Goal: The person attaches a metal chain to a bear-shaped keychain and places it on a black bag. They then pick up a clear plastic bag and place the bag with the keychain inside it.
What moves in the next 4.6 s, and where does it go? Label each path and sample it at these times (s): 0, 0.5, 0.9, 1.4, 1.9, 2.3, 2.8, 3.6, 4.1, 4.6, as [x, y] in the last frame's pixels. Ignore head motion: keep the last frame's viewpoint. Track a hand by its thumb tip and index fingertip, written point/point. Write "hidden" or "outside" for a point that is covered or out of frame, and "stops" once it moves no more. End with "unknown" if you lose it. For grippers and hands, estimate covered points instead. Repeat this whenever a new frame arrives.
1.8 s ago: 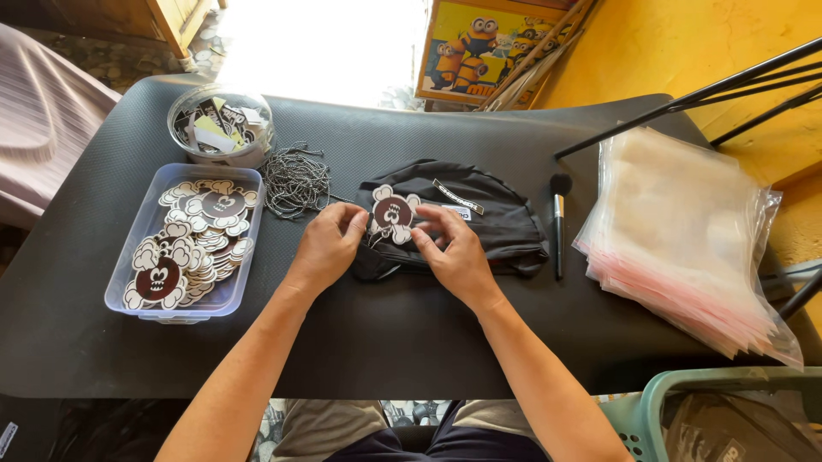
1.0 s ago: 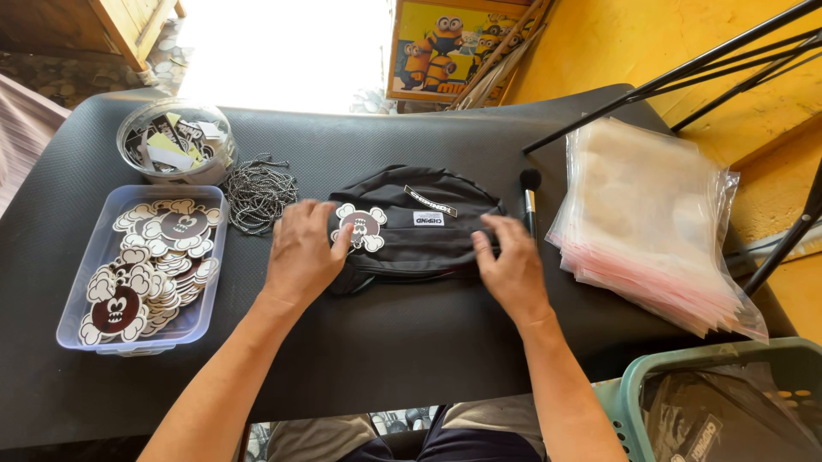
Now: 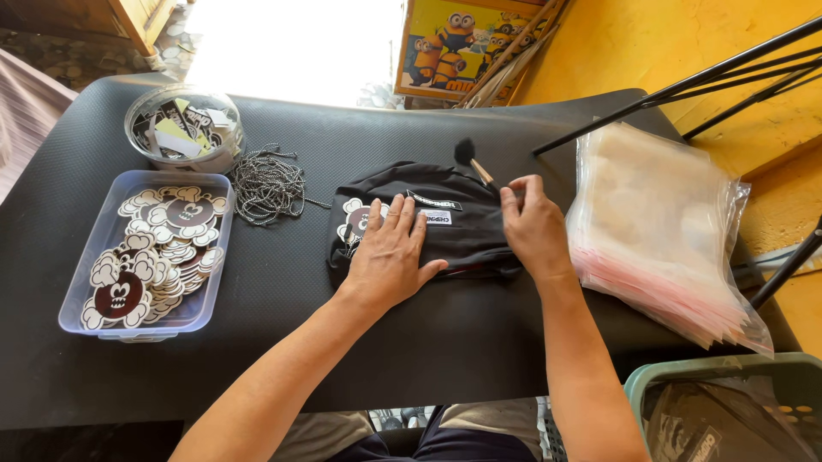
black makeup brush: [488, 180] [497, 165] [477, 168] [494, 174] [528, 230] [554, 245] [457, 262] [392, 199] [511, 178] [448, 183]
left hand: [447, 265]/[422, 216] [381, 195]/[369, 184] [388, 179]/[378, 177] [384, 169]/[380, 173] [436, 233]/[440, 208] [414, 251]/[419, 212] [378, 276]/[358, 223] [376, 275]/[356, 230] stops
right hand: [506, 191]/[514, 188] [509, 174]/[509, 171] [499, 192]/[496, 177] [513, 179]/[509, 178] [549, 236]/[551, 233] [584, 255]/[584, 258] [488, 276]/[478, 273] [419, 197]/[412, 196] [521, 172]/[520, 176] [462, 188]/[461, 183]

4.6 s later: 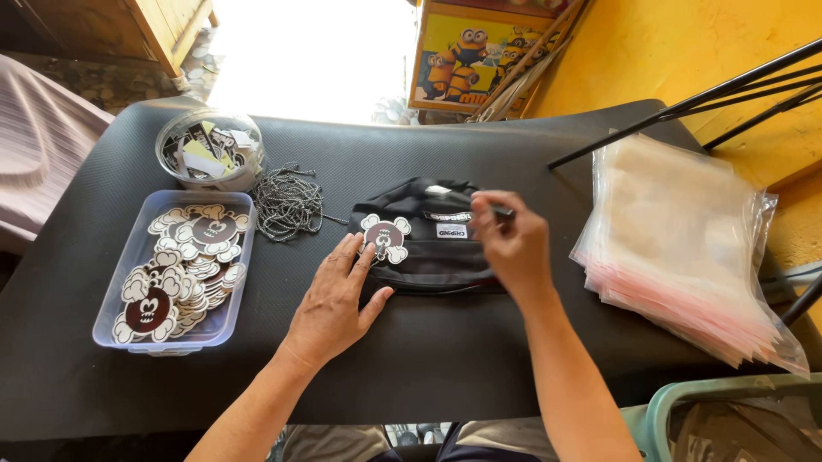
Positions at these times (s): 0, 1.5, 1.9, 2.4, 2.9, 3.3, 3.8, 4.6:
black zippered pouch: [447, 236] [447, 236] [447, 236] [442, 268] [454, 292] [459, 306] stops
brown and white bear-shaped tag: [385, 237] [385, 237] [385, 237] [391, 223] [443, 217] [446, 227] stops
black makeup brush: [462, 199] [557, 197] [555, 208] [579, 205] stops
clear plastic zip bag: hidden hidden hidden hidden hidden [680, 225] [676, 222] [705, 198]
left hand: [391, 290]/[373, 245] [390, 292]/[372, 246] [392, 290]/[368, 240] [354, 252]/[341, 210] [420, 220]/[405, 186] [419, 217]/[400, 188] [425, 232]/[413, 195] [420, 220]/[412, 193]
right hand: [477, 203]/[476, 198] [551, 211]/[545, 198] [525, 215]/[530, 215] [525, 302]/[520, 276] [502, 336]/[509, 331] [590, 269]/[594, 263] [632, 265]/[632, 264] [749, 199]/[744, 189]

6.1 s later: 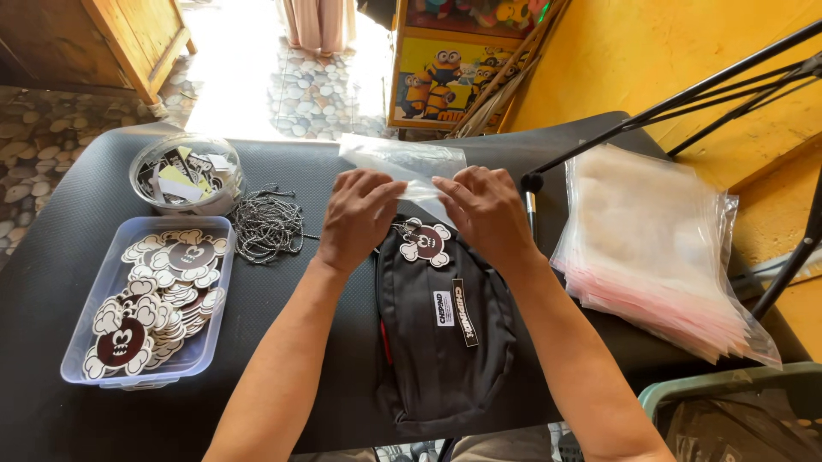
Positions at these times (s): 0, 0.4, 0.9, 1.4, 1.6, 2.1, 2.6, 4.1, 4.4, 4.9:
clear plastic zip bag: [405, 173] [411, 181] [411, 186] [417, 189] [418, 190] [416, 186] [413, 188] [408, 184] [409, 185] [416, 191]
left hand: [396, 192]/[408, 186] [397, 212]/[406, 197] [400, 209]/[399, 210] [398, 210]/[397, 213] [396, 216]/[398, 214] [379, 210]/[391, 202] [382, 214]/[397, 196] [367, 206]/[359, 177] [365, 215]/[356, 185] [365, 235]/[362, 204]
right hand: [443, 193]/[436, 184] [484, 202]/[484, 199] [484, 216]/[476, 208] [481, 219]/[479, 212] [477, 221]/[479, 214] [498, 211]/[488, 208] [502, 214]/[496, 207] [475, 215]/[488, 206] [474, 222]/[487, 215] [482, 241]/[490, 233]

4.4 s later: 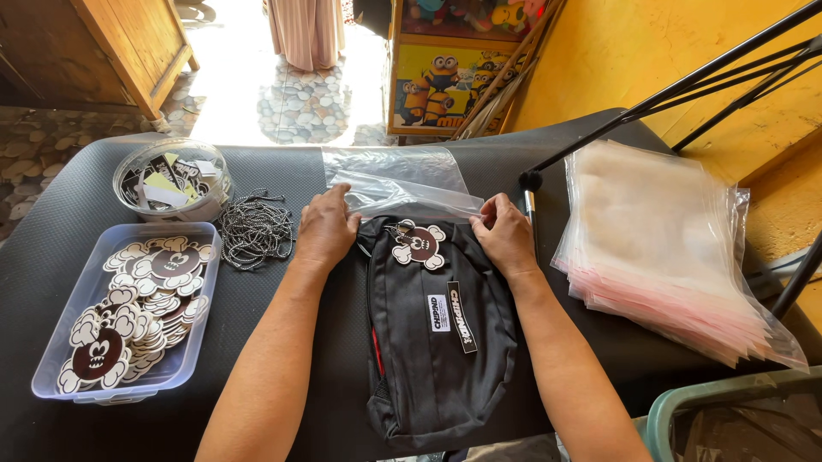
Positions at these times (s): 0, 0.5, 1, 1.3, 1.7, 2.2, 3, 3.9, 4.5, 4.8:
black zippered pouch: [441, 326] [441, 326] [441, 326] [441, 326] [441, 326] [441, 326] [436, 306] [424, 230] [421, 243] [419, 232]
brown and white bear-shaped tag: [419, 244] [419, 244] [419, 244] [419, 244] [419, 244] [419, 244] [424, 232] [408, 174] [412, 187] [412, 171]
clear plastic zip bag: [401, 184] [406, 189] [417, 191] [421, 198] [425, 216] [425, 219] [422, 218] [422, 219] [424, 239] [424, 237]
left hand: [357, 217]/[347, 187] [356, 237]/[353, 206] [360, 249]/[359, 219] [364, 261]/[362, 226] [360, 289]/[361, 249] [364, 296]/[361, 255] [362, 298]/[370, 257] [367, 297]/[370, 254] [353, 330]/[361, 282] [351, 331]/[357, 282]
right hand: [471, 222]/[484, 214] [479, 241]/[488, 232] [495, 249]/[502, 246] [501, 260]/[508, 259] [508, 288]/[516, 285] outside/[452, 421] [441, 397]/[433, 398] [454, 294]/[457, 291] [413, 331]/[424, 336] [420, 314]/[434, 266]

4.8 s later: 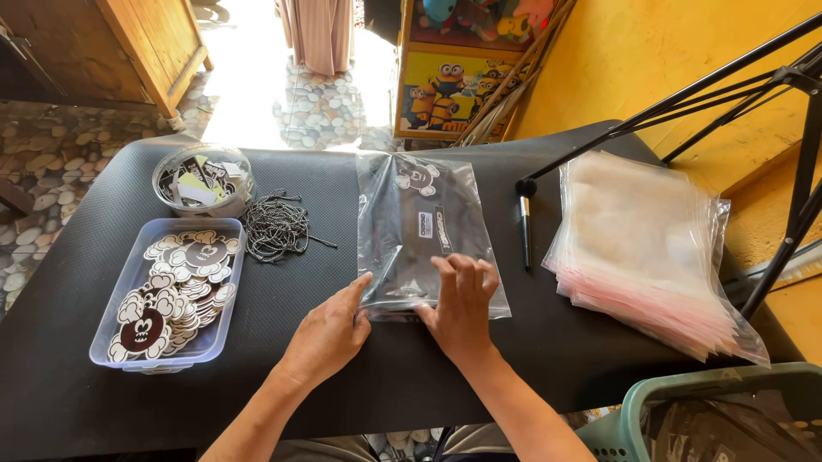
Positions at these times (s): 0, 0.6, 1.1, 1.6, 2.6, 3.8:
left hand: [360, 318]/[366, 274] [383, 308]/[398, 295] [365, 315]/[381, 306] [384, 319]/[393, 295] [413, 310]/[425, 306] [409, 313]/[427, 302]
right hand: [421, 305]/[435, 262] [501, 307]/[497, 296] [503, 303]/[510, 291] [496, 314]/[489, 298] [506, 319]/[496, 306] [507, 328]/[494, 306]

